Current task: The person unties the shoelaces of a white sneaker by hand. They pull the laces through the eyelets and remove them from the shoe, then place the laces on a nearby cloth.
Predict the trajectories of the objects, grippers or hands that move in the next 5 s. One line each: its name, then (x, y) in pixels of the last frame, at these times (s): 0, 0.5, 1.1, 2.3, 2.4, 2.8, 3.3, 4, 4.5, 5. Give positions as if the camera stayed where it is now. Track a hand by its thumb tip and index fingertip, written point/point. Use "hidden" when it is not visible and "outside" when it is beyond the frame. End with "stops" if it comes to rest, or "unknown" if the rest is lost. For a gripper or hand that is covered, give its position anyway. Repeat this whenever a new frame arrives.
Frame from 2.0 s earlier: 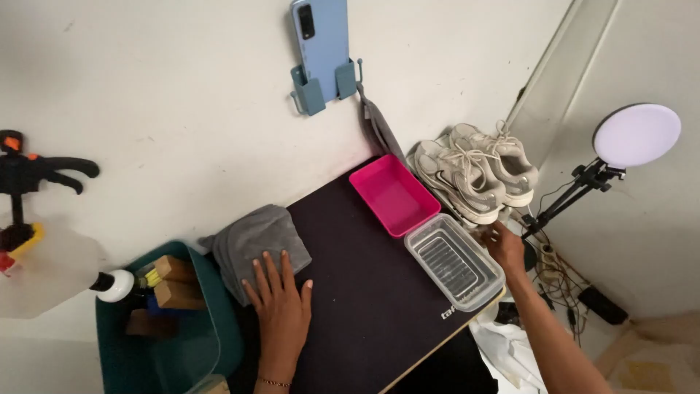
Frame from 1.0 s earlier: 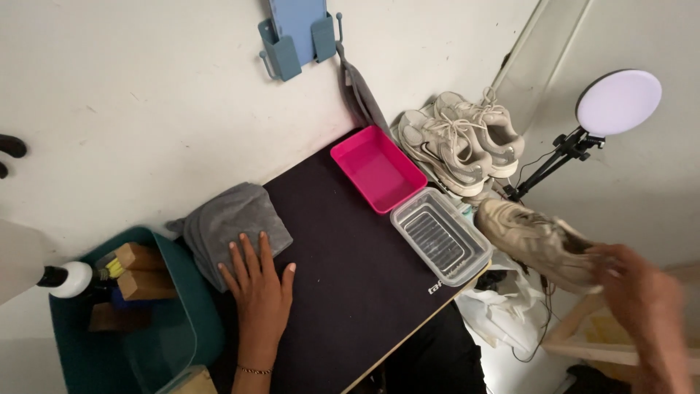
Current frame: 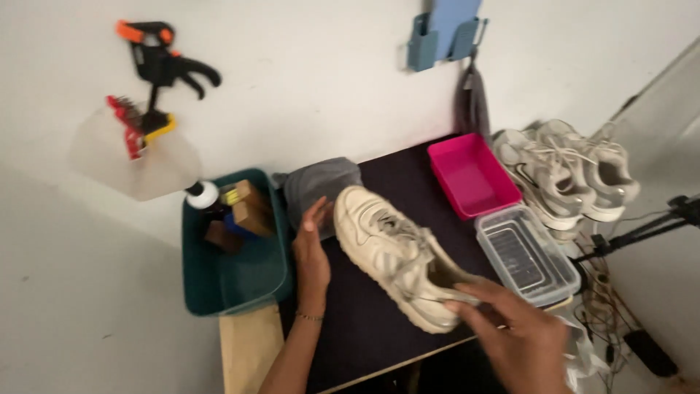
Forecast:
off-white sneaker: (398, 258) (368, 270) (367, 274) (397, 256) (393, 258) (392, 272) (392, 270) (385, 268) (382, 272) (379, 269)
grayish-white shoelace: (398, 233) (398, 233) (398, 233) (398, 233) (398, 233) (398, 233) (398, 233) (398, 233) (378, 258) (376, 251)
left hand: (308, 223)/(323, 199) (327, 218)/(328, 202) (334, 219)/(333, 203) (358, 243)/(358, 252) (359, 255)/(357, 261) (375, 276)/(356, 297) (348, 214)/(355, 203) (341, 212)/(346, 197) (373, 227)/(370, 234) (368, 225)/(365, 233)
right hand: (452, 305)/(460, 285) (393, 325)/(410, 292) (402, 304)/(404, 274) (449, 241)/(453, 207) (440, 231)/(440, 200) (388, 189)/(370, 191) (367, 169)/(368, 196) (372, 166)/(366, 194) (356, 185)/(351, 195) (363, 201)/(371, 205)

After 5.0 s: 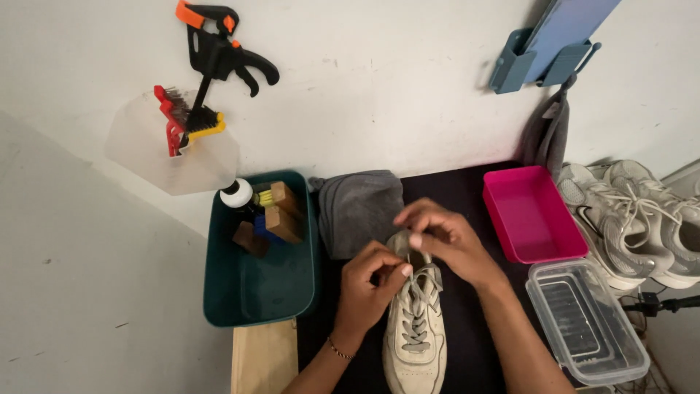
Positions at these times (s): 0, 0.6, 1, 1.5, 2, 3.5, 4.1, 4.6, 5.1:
grayish-white shoelace: (416, 298) (416, 290) (418, 274) (425, 280) (409, 315) (406, 317) (390, 319) (389, 358) (391, 356)
left hand: (410, 266)/(404, 273) (391, 254)/(396, 269) (411, 270)/(412, 277) (419, 285)/(410, 292) (412, 284)/(406, 286) (403, 288)/(400, 273) (377, 273)/(386, 272) (400, 303)/(400, 278) (396, 300)/(404, 281)
right hand: (408, 239)/(416, 245) (406, 278)/(412, 273) (422, 218)/(425, 220) (442, 206)/(449, 176) (412, 276)/(404, 262) (415, 285)/(394, 259) (423, 294)/(412, 268) (490, 273)/(471, 252) (411, 295)/(400, 267)

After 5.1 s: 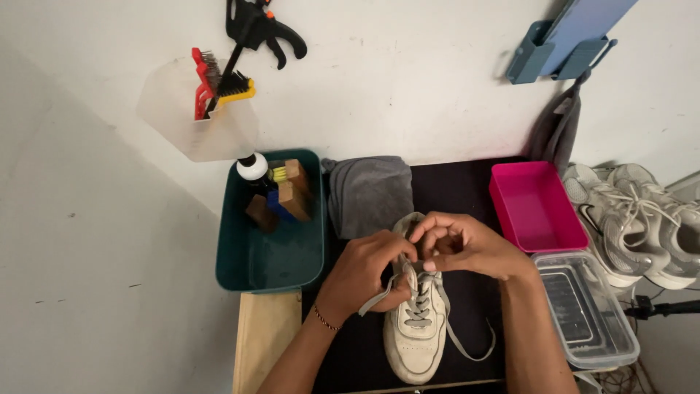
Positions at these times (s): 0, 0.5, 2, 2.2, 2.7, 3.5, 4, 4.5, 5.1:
grayish-white shoelace: (419, 293) (416, 290) (414, 288) (414, 287) (419, 278) (417, 282) (416, 285) (419, 282) (425, 281)
left hand: (406, 273)/(415, 255) (400, 257)/(401, 269) (413, 260)/(406, 267) (414, 257)/(405, 265) (420, 265)/(410, 266) (413, 246)/(414, 252) (412, 231)/(416, 236) (421, 256)/(414, 249) (427, 271)/(425, 263)
right hand: (419, 270)/(410, 244) (427, 280)/(412, 257) (413, 277)/(409, 267) (412, 276)/(408, 270) (427, 249)/(421, 253) (419, 268)/(416, 245) (412, 268)/(405, 260) (420, 225)/(415, 213) (426, 237)/(430, 229)

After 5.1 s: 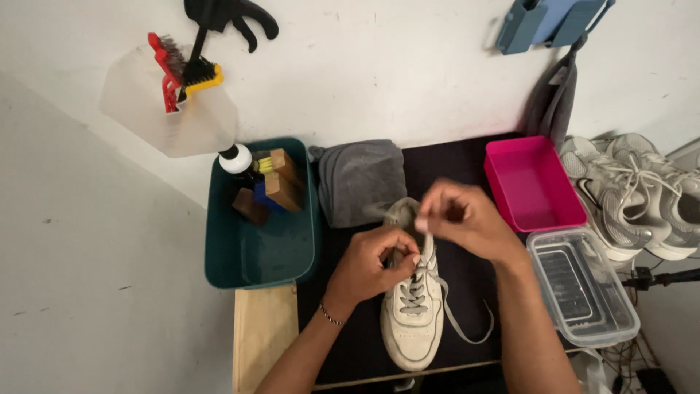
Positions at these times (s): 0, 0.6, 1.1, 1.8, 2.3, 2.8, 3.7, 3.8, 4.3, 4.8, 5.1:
left hand: (419, 259)/(417, 251) (409, 253)/(410, 247) (422, 265)/(415, 252) (423, 262)/(416, 256) (423, 240)/(427, 241) (428, 255)/(423, 244) (425, 253)/(413, 235) (425, 254)/(408, 241) (418, 236)/(414, 234) (420, 248)/(407, 236) (418, 249)/(414, 247)
right hand: (417, 225)/(421, 216) (414, 263)/(423, 259) (415, 247)/(403, 228) (420, 254)/(425, 249) (420, 271)/(427, 251) (420, 235)/(424, 227) (415, 249)/(412, 248) (414, 242)/(415, 236) (416, 269)/(421, 249) (409, 257)/(415, 253) (417, 231)/(412, 229)

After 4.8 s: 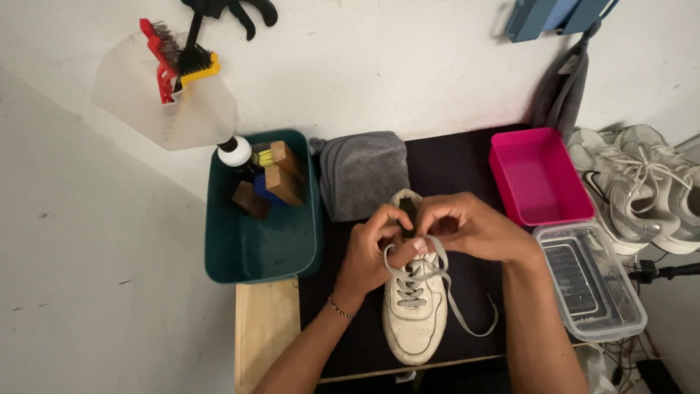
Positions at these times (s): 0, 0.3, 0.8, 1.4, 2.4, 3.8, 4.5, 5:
grayish-white shoelace: (417, 268) (418, 264) (416, 264) (418, 264) (415, 260) (425, 271) (424, 253) (409, 280)
left hand: (424, 244)/(411, 231) (423, 244)/(419, 242) (429, 243)/(424, 241) (419, 231)/(418, 218) (411, 231)/(411, 216) (434, 261)/(424, 248) (414, 233)/(425, 230) (425, 240)/(429, 237)
right hand: (413, 253)/(419, 249) (421, 226)/(417, 224) (422, 220)/(417, 219) (420, 241)/(421, 238) (416, 240)/(412, 235) (430, 254)/(433, 252) (434, 192)/(439, 171) (421, 205)/(422, 194)

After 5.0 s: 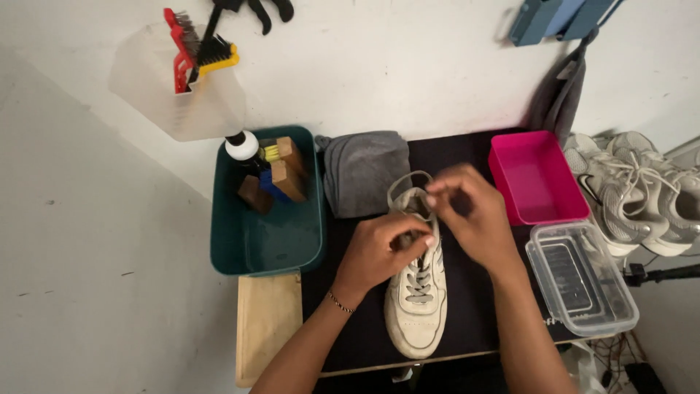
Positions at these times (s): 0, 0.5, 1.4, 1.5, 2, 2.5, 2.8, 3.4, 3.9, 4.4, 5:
off-white sneaker: (416, 276) (414, 276) (425, 276) (424, 275) (427, 275) (428, 276) (428, 276) (440, 280) (436, 257) (442, 250) (441, 245)
grayish-white shoelace: (419, 268) (419, 274) (429, 276) (429, 276) (432, 274) (434, 276) (444, 279) (444, 279) (444, 279) (447, 235) (447, 235)
left hand: (432, 233)/(435, 230) (430, 252)/(418, 258) (435, 242)/(432, 238) (436, 243)/(435, 241) (423, 228)/(433, 219) (408, 213)/(411, 185) (401, 207)/(411, 184) (401, 208)/(415, 207) (430, 235)/(435, 222) (418, 233)/(431, 223) (419, 232)/(430, 219)
right hand: (428, 199)/(429, 188) (436, 268)/(439, 263) (437, 269)/(440, 273) (436, 267)/(439, 273) (431, 269)/(445, 274) (439, 270)/(448, 280) (441, 272)/(448, 245) (439, 312)/(434, 236) (453, 270)/(418, 234) (432, 238)/(428, 229) (436, 229)/(440, 228)

